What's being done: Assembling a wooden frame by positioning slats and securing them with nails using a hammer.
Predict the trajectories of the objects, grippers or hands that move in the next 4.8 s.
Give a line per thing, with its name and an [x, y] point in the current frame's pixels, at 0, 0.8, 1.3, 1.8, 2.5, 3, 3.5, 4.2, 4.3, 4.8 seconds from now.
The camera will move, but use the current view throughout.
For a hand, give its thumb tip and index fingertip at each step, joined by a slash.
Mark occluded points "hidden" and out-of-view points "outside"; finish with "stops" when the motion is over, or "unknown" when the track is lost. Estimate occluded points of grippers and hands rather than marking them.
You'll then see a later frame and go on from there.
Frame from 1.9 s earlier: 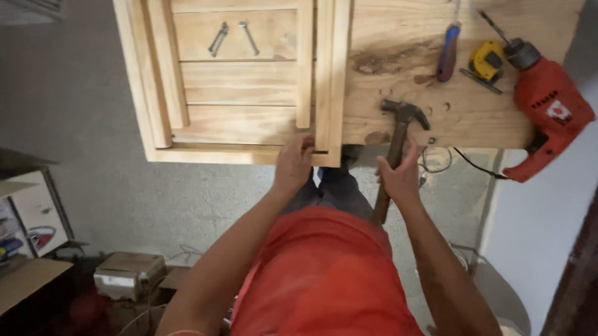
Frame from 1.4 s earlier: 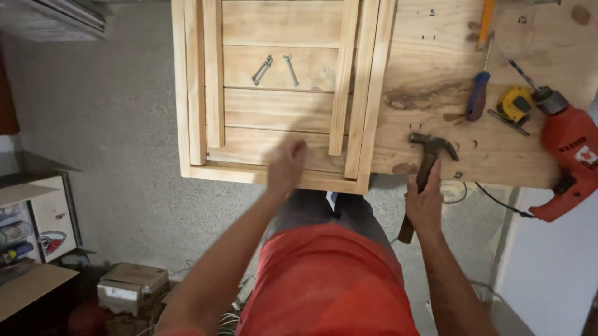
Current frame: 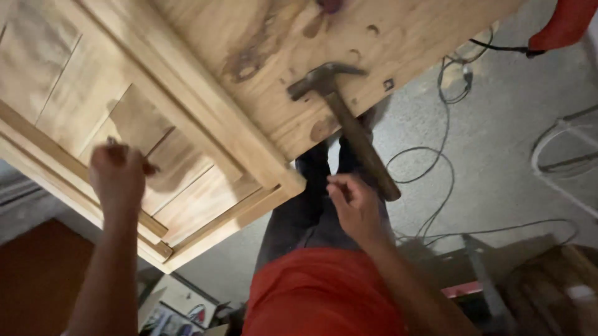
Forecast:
long steel bolt: [134, 156] [282, 195] [299, 241] [278, 264] [210, 270] [256, 223] [299, 178] [299, 166] [301, 165] [294, 172]
small steel nut: [112, 142] [292, 193] [283, 227] [272, 268] hidden hidden [265, 179] hidden hidden hidden
left hand: [135, 152]/[129, 151] [271, 190]/[267, 185] [297, 243]/[297, 224] [265, 279]/[263, 261] [191, 290]/[198, 271] [222, 246]/[226, 237] [256, 177]/[261, 169] [252, 183]/[254, 180] [251, 185]/[253, 182] [250, 197]/[252, 192]
right hand: [331, 187]/[329, 179] [333, 180]/[318, 181] [302, 253]/[305, 258] [276, 289]/[281, 273] [204, 295]/[216, 290] [250, 248]/[256, 242] [273, 187]/[276, 174] [275, 188]/[279, 176] [274, 188]/[278, 175] [266, 194]/[273, 181]

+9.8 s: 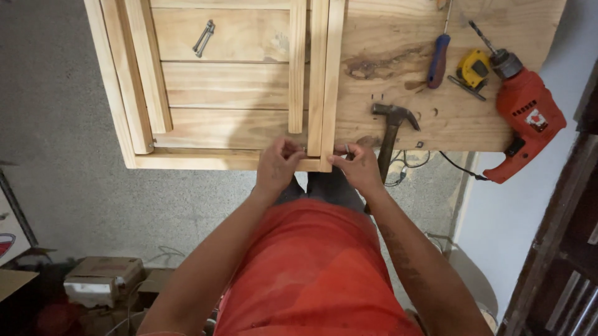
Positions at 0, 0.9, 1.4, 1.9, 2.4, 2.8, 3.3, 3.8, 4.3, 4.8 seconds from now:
left hand: [307, 155]/[297, 149] [310, 147]/[312, 142] [305, 152]/[304, 142] [307, 152]/[306, 143] [303, 151]/[303, 146] [307, 153]/[305, 148] [307, 152]/[303, 147] [304, 151]/[302, 149] [303, 147]/[303, 143] [305, 149]/[305, 141]

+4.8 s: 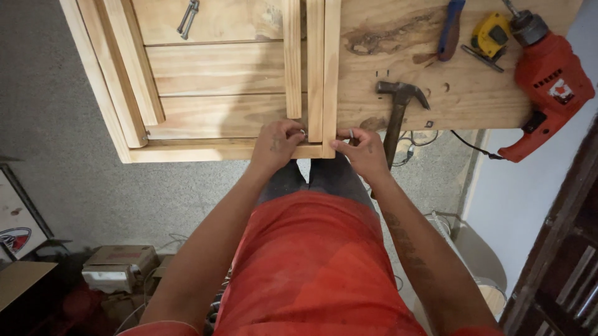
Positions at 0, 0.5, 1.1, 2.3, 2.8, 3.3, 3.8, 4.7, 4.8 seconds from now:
left hand: [306, 135]/[305, 126] [306, 132]/[308, 131] [305, 136]/[307, 130] [291, 149]/[299, 144] [287, 145]/[295, 118] [303, 134]/[306, 129] [308, 138]/[302, 143] [313, 144]/[308, 136] [309, 140]/[309, 136]
right hand: [328, 143]/[335, 131] [327, 142]/[334, 133] [326, 141]/[333, 132] [324, 142]/[333, 132] [325, 141]/[332, 133] [326, 141]/[334, 133] [327, 143]/[335, 133] [329, 148]/[337, 144] [326, 145]/[335, 137]

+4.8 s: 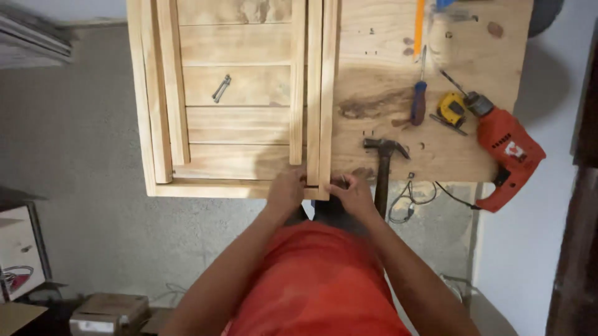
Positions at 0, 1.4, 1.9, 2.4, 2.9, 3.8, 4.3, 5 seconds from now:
long steel bolt: hidden [344, 189] [344, 185] [305, 190] [261, 195] [225, 169] stops
left hand: [307, 184]/[307, 181] [338, 83]/[322, 65] [331, 91]/[324, 76] [296, 188]/[299, 182] [241, 233]/[239, 223] [166, 175]/[165, 173] [165, 181]/[166, 176] [148, 181]/[149, 157]
right hand: [321, 188]/[329, 183] [325, 186]/[331, 179] [326, 186]/[332, 177] [337, 184]/[344, 180] [241, 207]/[248, 195] [178, 186]/[182, 182] [173, 177]/[173, 169] [168, 175]/[176, 172]

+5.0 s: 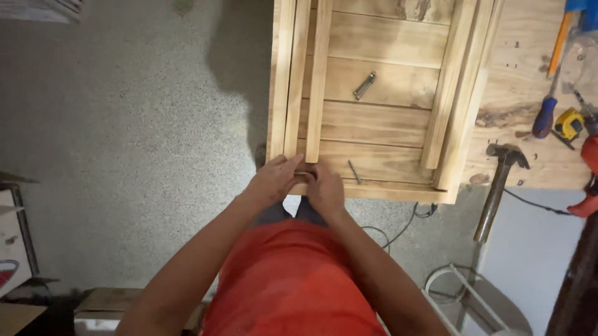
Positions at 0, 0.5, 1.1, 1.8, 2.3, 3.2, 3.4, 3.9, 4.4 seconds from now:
long steel bolt: [303, 174] [281, 173] [255, 172] [264, 173] [266, 170] [275, 173] [273, 172] [270, 173] [268, 174]
left hand: [296, 181]/[300, 155] [288, 198]/[291, 181] [241, 166]/[237, 165] [246, 173]/[243, 169] [246, 169]/[243, 167] [268, 175]/[265, 168] stops
right hand: [307, 174]/[309, 170] [278, 192]/[280, 189] [292, 181]/[298, 169] [285, 180]/[291, 173] [284, 180]/[290, 174] [283, 180]/[289, 172] [285, 181]/[292, 167] [290, 182]/[296, 170] [321, 191]/[321, 179]

